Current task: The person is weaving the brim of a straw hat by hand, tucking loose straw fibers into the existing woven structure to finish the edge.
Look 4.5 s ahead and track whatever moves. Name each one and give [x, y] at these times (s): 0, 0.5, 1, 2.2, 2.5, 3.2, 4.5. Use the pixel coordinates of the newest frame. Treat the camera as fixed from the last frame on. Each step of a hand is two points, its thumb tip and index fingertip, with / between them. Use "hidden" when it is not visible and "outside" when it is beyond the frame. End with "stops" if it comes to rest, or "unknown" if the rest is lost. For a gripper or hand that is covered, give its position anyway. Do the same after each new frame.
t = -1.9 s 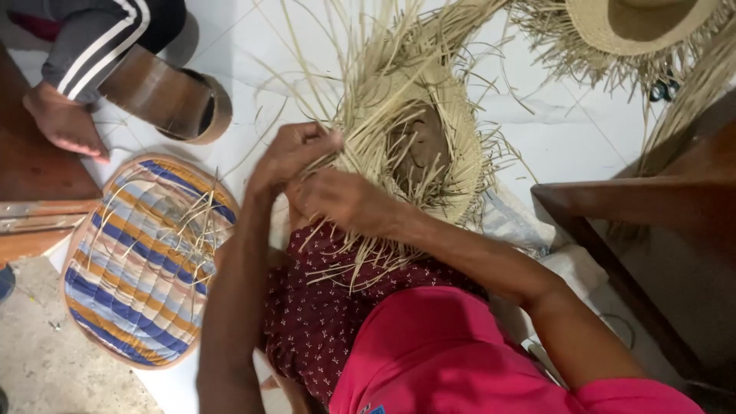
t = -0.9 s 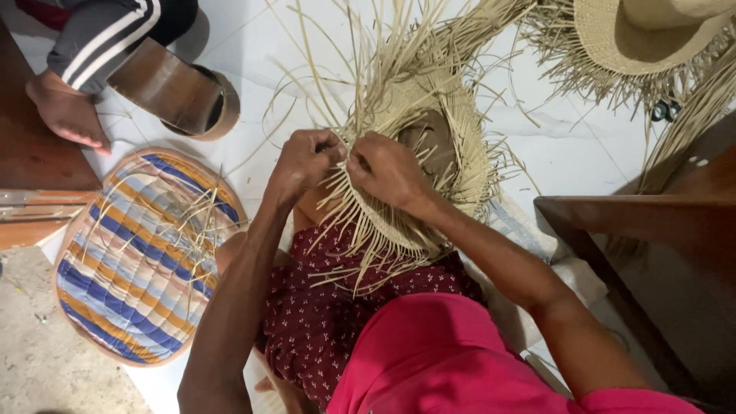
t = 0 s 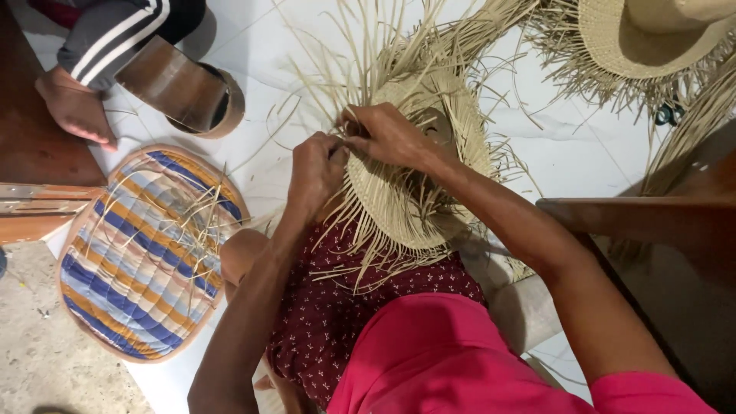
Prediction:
right hand: [350, 147]/[343, 131] [342, 134]/[345, 129] [364, 157]/[366, 158] [369, 167]/[369, 164] [378, 123]/[385, 121] [366, 160]/[368, 158] [346, 165]/[343, 163]

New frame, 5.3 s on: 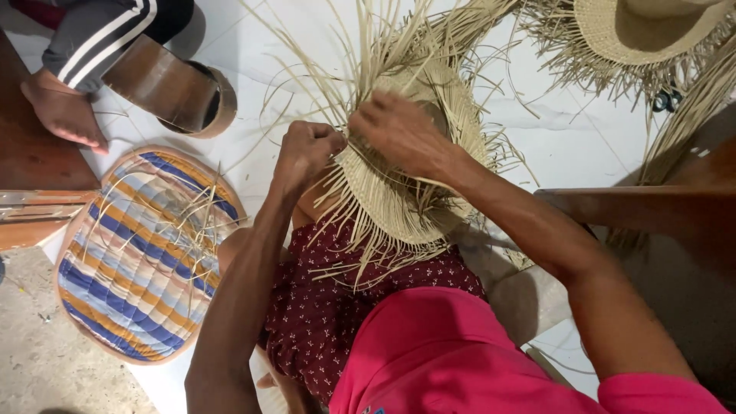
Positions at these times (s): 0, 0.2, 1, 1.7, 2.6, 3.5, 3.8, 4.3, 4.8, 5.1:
partly woven straw hat: [414, 153] [414, 153] [415, 152] [415, 152] [418, 154] [428, 155] [428, 156] stops
left hand: [343, 144]/[343, 153] [339, 149]/[345, 148] [343, 139]/[346, 139] [342, 139]/[340, 157] [362, 134]/[356, 141] [361, 141]/[361, 148] [367, 147]/[359, 149] [360, 148]/[354, 147] [353, 163]/[354, 161] [359, 158]/[361, 161]
right hand: [368, 130]/[362, 129] [353, 140]/[339, 123] [351, 125]/[350, 116] [347, 86]/[345, 87] [358, 139]/[367, 136] [376, 149]/[375, 144] [386, 158]/[379, 157] [368, 140]/[368, 127] [366, 165]/[373, 164] [379, 139]/[384, 139]

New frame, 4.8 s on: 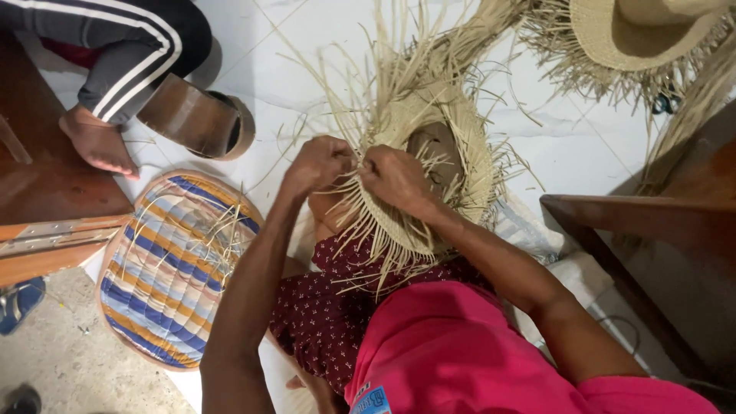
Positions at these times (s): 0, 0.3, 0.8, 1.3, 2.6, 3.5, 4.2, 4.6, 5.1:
left hand: [353, 171]/[355, 170] [359, 167]/[361, 170] [355, 167]/[361, 170] [355, 162]/[356, 166] [359, 156]/[356, 159] [371, 159]/[363, 164] [361, 147]/[356, 159] [354, 167]/[353, 163] [357, 161]/[359, 159]
right hand: [366, 173]/[372, 172] [377, 147]/[382, 147] [363, 164]/[364, 155] [357, 154]/[357, 153] [352, 129]/[354, 134] [396, 171]/[380, 175] [369, 173]/[367, 158] [368, 173]/[376, 171] [392, 138]/[387, 130]

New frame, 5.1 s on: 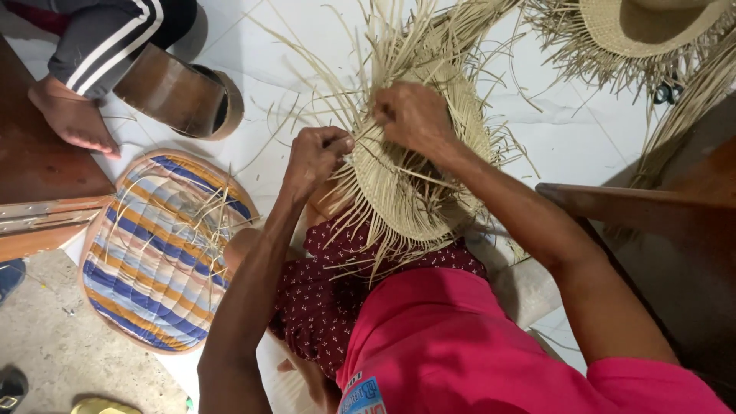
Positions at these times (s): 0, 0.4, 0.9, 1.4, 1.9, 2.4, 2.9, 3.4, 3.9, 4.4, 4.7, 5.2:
right hand: [388, 121]/[382, 112] [375, 137]/[357, 132] [353, 139]/[353, 128] [346, 125]/[347, 124] [372, 162]/[364, 154] [354, 88]/[361, 81] [373, 141]/[371, 142] [384, 123]/[388, 117] [366, 126]/[363, 116] [358, 151]/[370, 144] [362, 148]/[372, 143] [369, 139]/[369, 134]

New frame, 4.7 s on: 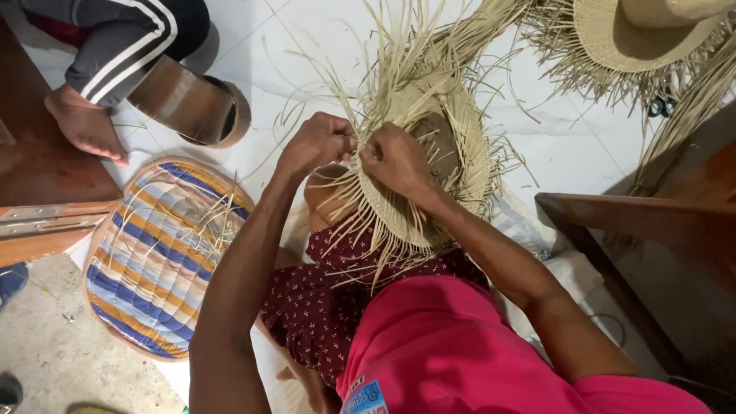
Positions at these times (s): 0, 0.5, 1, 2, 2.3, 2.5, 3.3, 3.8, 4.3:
right hand: [365, 158]/[375, 153] [372, 149]/[372, 144] [374, 126]/[381, 126] [359, 136]/[356, 126] [358, 141]/[361, 131] [367, 147]/[370, 139] [363, 150]/[363, 149] [358, 108]/[364, 104] [360, 130]/[365, 131]

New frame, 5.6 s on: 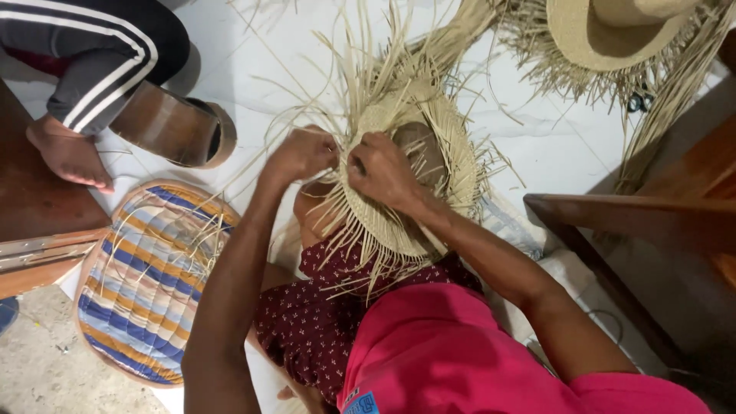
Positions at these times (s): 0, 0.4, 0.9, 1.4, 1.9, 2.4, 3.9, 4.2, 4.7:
right hand: [352, 170]/[357, 164] [353, 171]/[359, 165] [351, 159]/[357, 162] [355, 163]/[363, 169] [351, 155]/[356, 152] [359, 153]/[356, 159] [342, 146]/[343, 142] [345, 145]/[345, 150] [344, 151]/[348, 145]

